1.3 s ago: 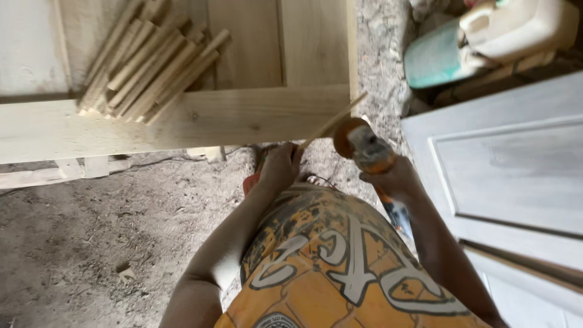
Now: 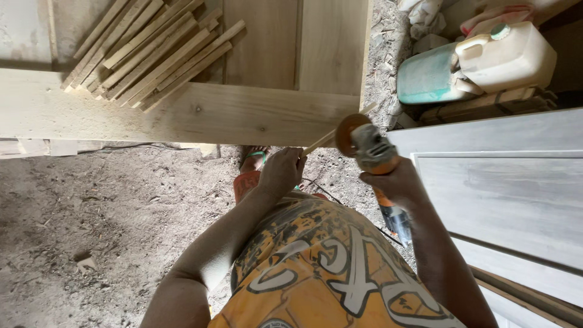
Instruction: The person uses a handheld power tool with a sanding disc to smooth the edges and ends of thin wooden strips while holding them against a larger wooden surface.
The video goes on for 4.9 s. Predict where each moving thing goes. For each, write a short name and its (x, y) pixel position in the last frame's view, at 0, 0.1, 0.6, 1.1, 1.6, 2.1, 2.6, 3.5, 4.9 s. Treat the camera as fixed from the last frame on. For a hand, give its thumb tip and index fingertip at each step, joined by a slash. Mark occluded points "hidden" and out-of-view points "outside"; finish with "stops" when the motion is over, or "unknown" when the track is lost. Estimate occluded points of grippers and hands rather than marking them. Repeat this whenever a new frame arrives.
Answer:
orange angle grinder with sanding disc: (378, 164) (363, 165) (376, 153) (424, 151) (360, 164) (399, 150) (404, 157) (400, 140) (376, 154)
right hand: (362, 179)/(368, 167) (349, 181)/(356, 169) (359, 167)/(366, 157) (405, 155)/(414, 150) (343, 177)/(350, 164) (381, 157)/(387, 147) (386, 169)/(393, 159) (382, 150)/(387, 139) (359, 165)/(365, 155)

